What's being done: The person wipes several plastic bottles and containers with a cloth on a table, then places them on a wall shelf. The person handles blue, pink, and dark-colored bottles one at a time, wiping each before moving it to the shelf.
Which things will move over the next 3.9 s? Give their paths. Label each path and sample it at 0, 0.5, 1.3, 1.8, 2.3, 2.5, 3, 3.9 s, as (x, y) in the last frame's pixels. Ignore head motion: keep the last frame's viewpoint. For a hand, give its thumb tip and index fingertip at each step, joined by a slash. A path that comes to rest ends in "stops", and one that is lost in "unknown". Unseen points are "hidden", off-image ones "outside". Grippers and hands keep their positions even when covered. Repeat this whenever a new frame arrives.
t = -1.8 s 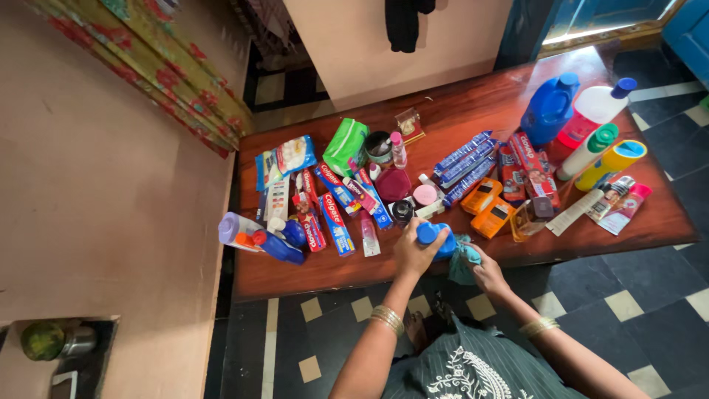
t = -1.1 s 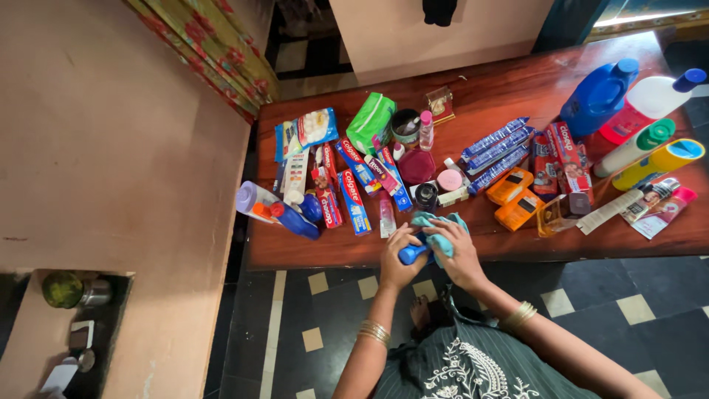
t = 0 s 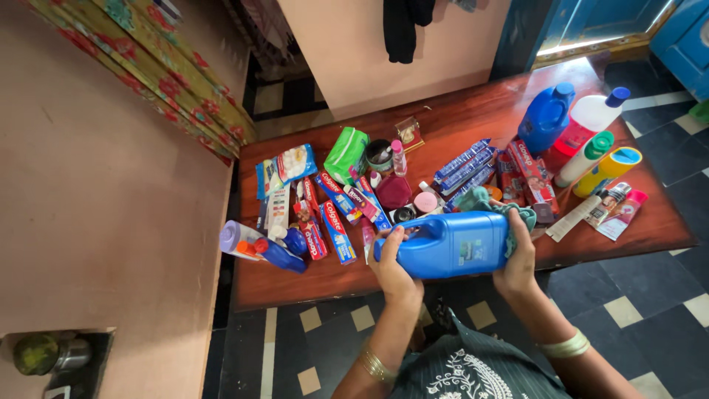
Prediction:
blue plastic jug: (449, 245) (465, 261) (468, 254) (459, 246) (454, 264) (430, 256) (400, 302) outside
teal cloth: (496, 207) (454, 305) (504, 226) (486, 280) (473, 214) (471, 251) (448, 237) hidden
left hand: (397, 232)/(395, 233) (431, 252)/(436, 233) (463, 216)/(442, 230) (435, 209)/(432, 233) (438, 238)/(440, 240) (396, 236)/(402, 249) (389, 282)/(393, 299) outside
right hand: (516, 216)/(493, 206) (475, 238)/(448, 245) (501, 219)/(475, 221) (464, 302)/(457, 292) (474, 244)/(473, 217) (455, 275)/(465, 239) (446, 268)/(434, 231) outside

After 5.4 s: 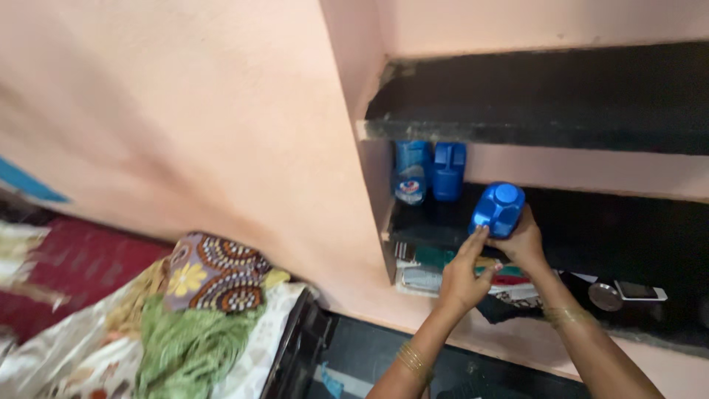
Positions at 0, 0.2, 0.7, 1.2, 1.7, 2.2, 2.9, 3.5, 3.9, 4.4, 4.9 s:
blue plastic jug: (497, 211) (486, 188) (479, 187) (476, 189) (475, 186) (475, 186) hidden hidden hidden hidden hidden
left hand: (498, 265)/(485, 224) (490, 251)/(476, 213) (460, 234)/(454, 213) (457, 231)/(453, 210) (454, 230)/(453, 212) (494, 249)/(473, 236) outside unknown
right hand: (481, 237)/(510, 202) (472, 216)/(501, 183) (472, 204)/(494, 185) (473, 201)/(496, 186) (471, 233)/(492, 212) outside unknown

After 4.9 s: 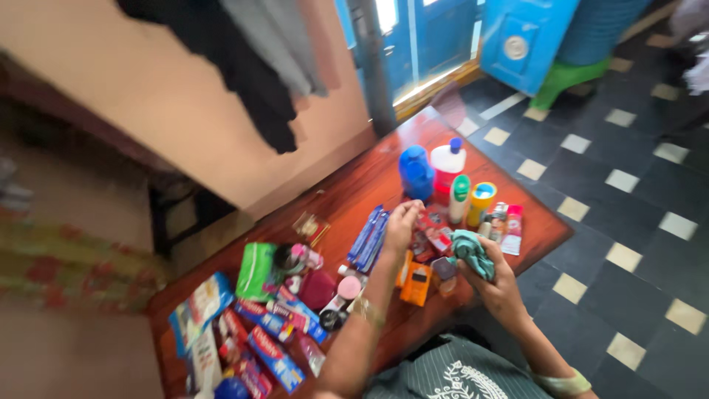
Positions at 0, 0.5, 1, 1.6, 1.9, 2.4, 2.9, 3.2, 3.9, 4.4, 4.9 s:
blue plastic jug: (415, 174) (416, 171) (375, 179) (384, 308) (366, 318) (320, 288) (298, 310) (322, 331) (337, 323) (362, 319) (376, 307)
teal cloth: (472, 255) (559, 318) (512, 289) (387, 267) (369, 270) (359, 287) (307, 287) (322, 288) (358, 281) (402, 308) (425, 314)
left hand: (417, 204)/(422, 204) (421, 160)/(423, 163) (369, 175)/(370, 174) (379, 289)/(388, 281) (366, 291)/(366, 300) (307, 277)/(316, 291) (287, 284)/(305, 294) (301, 304)/(314, 317) (301, 301)/(315, 320) (339, 307)/(350, 326) (333, 289)/(345, 318)
right hand: (460, 265)/(465, 239) (549, 316)/(559, 298) (513, 289)/(512, 272) (382, 284)/(374, 258) (353, 273)/(361, 268) (333, 310)/(332, 300) (294, 297)/(294, 274) (319, 283)/(310, 279) (369, 305)/(364, 280) (381, 343)/(383, 322) (398, 334)/(400, 324)

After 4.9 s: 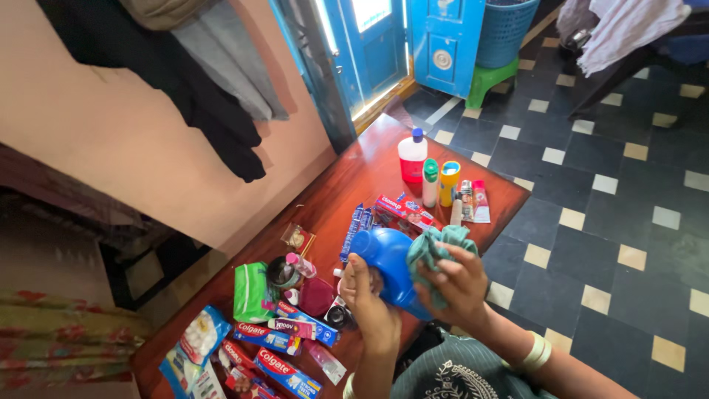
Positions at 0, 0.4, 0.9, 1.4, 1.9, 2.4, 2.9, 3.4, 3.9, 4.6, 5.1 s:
blue plastic jug: (391, 266) (397, 252) (397, 251) (408, 273) (397, 274) (384, 278) (386, 282) (396, 296) (396, 302) (389, 272) (390, 267)
teal cloth: (436, 257) (429, 277) (430, 248) (447, 251) (434, 254) (421, 255) (411, 254) (406, 263) (400, 258) (415, 264) (423, 241)
left hand: (349, 258)/(365, 283) (363, 249)/(376, 273) (375, 248)/(387, 272) (356, 253)/(376, 273) (343, 258)/(354, 281) (331, 271)/(342, 271) (358, 260)/(374, 290) (366, 257)/(388, 288) (351, 260)/(378, 290) (345, 271)/(383, 276) (374, 255)/(393, 267)
right hand: (416, 284)/(417, 271) (416, 288)/(421, 284) (407, 272)/(419, 247) (428, 240)/(416, 247) (432, 256)/(425, 247) (419, 279)/(414, 264) (398, 283)/(396, 265) (392, 295)/(393, 258) (386, 298)/(372, 278) (393, 301)/(393, 284) (403, 274)/(408, 259)

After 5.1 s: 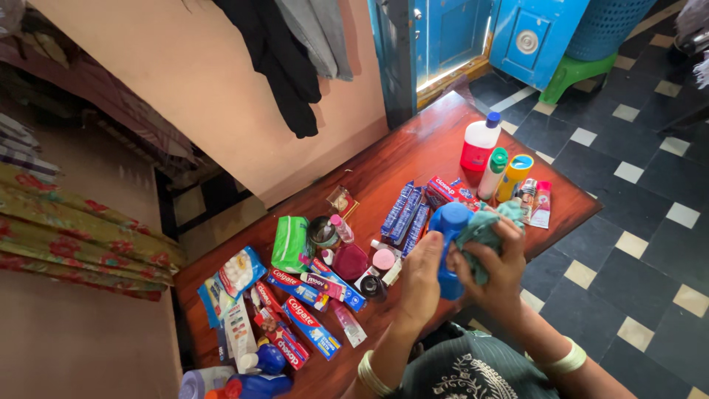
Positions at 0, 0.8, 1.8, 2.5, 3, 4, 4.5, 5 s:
blue plastic jug: (450, 249) (451, 255) (455, 264) (422, 240) (413, 227) (403, 213) (417, 229) (416, 232)
teal cloth: (489, 232) (496, 252) (488, 231) (464, 244) (462, 249) (455, 233) (467, 216) (455, 214)
left hand: (436, 234)/(451, 251) (429, 246)/(420, 225) (438, 274)/(460, 261) (443, 267)/(412, 228) (429, 250)/(407, 222) (405, 223)/(397, 212) (393, 234)/(417, 223) (406, 254)/(415, 225)
right hand: (458, 259)/(468, 246) (471, 235)/(473, 236) (467, 224)/(478, 195) (433, 261)/(444, 214) (431, 264)/(431, 250) (422, 267)/(414, 255) (460, 236)/(457, 221) (457, 233)/(451, 212)

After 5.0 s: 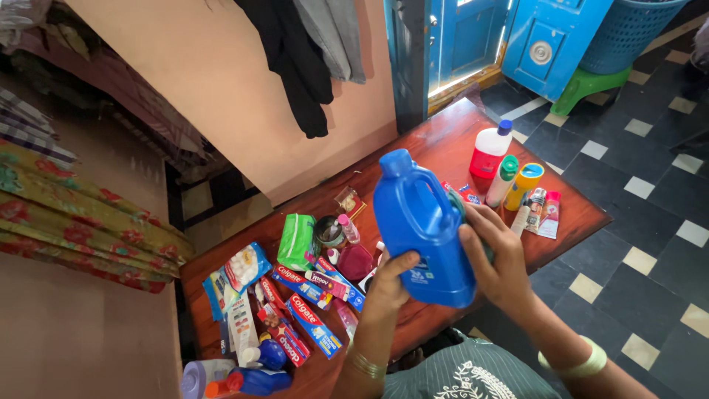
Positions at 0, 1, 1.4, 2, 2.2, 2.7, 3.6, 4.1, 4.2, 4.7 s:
blue plastic jug: (424, 233) (441, 204) (459, 236) (424, 253) (433, 239) (430, 236) (412, 228) (444, 239) (444, 243) (449, 269)
teal cloth: (465, 216) (455, 286) (476, 293) (473, 310) (473, 298) (472, 286) (474, 273) (477, 236) (487, 250) (474, 227)
left hand: (414, 255)/(424, 227) (456, 265)/(413, 190) (456, 295)/(437, 200) (380, 255)/(408, 216) (407, 233)/(404, 210) (439, 243)/(418, 225) (372, 225)/(378, 233) (432, 235)/(430, 263) (423, 237)/(426, 263) (432, 255)/(434, 252)
right hand: (466, 235)/(461, 214) (468, 248)/(447, 249) (481, 249)/(460, 246) (461, 248)/(443, 257) (475, 239)/(454, 239) (473, 244)/(457, 249) (464, 262)/(476, 244) (448, 265)/(458, 260) (447, 278)/(462, 272) (477, 243)/(475, 227)

